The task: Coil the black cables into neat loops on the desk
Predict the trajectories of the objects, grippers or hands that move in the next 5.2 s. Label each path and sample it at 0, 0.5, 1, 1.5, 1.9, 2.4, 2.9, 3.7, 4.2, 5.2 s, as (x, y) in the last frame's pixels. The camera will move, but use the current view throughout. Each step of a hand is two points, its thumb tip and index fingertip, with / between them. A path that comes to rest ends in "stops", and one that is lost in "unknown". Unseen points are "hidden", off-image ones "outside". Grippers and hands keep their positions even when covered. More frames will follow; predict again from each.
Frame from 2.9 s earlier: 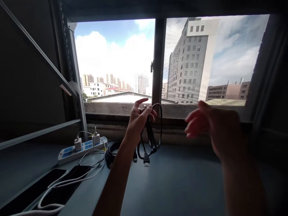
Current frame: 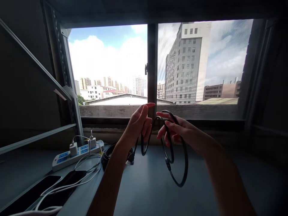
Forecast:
black HDMI cable: (163, 135) (162, 134) (162, 147) (172, 139) (166, 136) (157, 127) (168, 127) (173, 119) (170, 109) (160, 125)
left hand: (149, 105)/(157, 106) (155, 110)/(156, 109) (163, 115)/(161, 111) (158, 118)/(148, 104) (154, 114)/(154, 127) (144, 109)/(135, 124) (163, 128)/(162, 134) (169, 134)/(177, 147) (158, 120)/(158, 120) (145, 119)/(149, 113)
right hand: (164, 122)/(156, 113) (161, 119)/(159, 111) (157, 131)/(155, 128) (169, 120)/(165, 117) (171, 116)/(168, 109) (161, 115)/(162, 125) (165, 116)/(180, 134) (173, 115)/(186, 141) (179, 109)/(191, 125) (167, 112)/(167, 101)

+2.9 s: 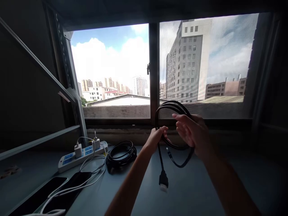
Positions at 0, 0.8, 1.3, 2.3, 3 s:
black HDMI cable: (174, 127) (180, 119) (177, 109) (166, 126) (167, 130)
left hand: (169, 128)/(167, 134) (176, 134)/(184, 147) (163, 120)/(163, 120) (151, 119)/(155, 113) (162, 116)/(156, 106)
right hand: (172, 116)/(188, 135) (182, 115)/(196, 141) (188, 108)/(199, 125) (174, 112)/(173, 100) (175, 111)/(169, 105)

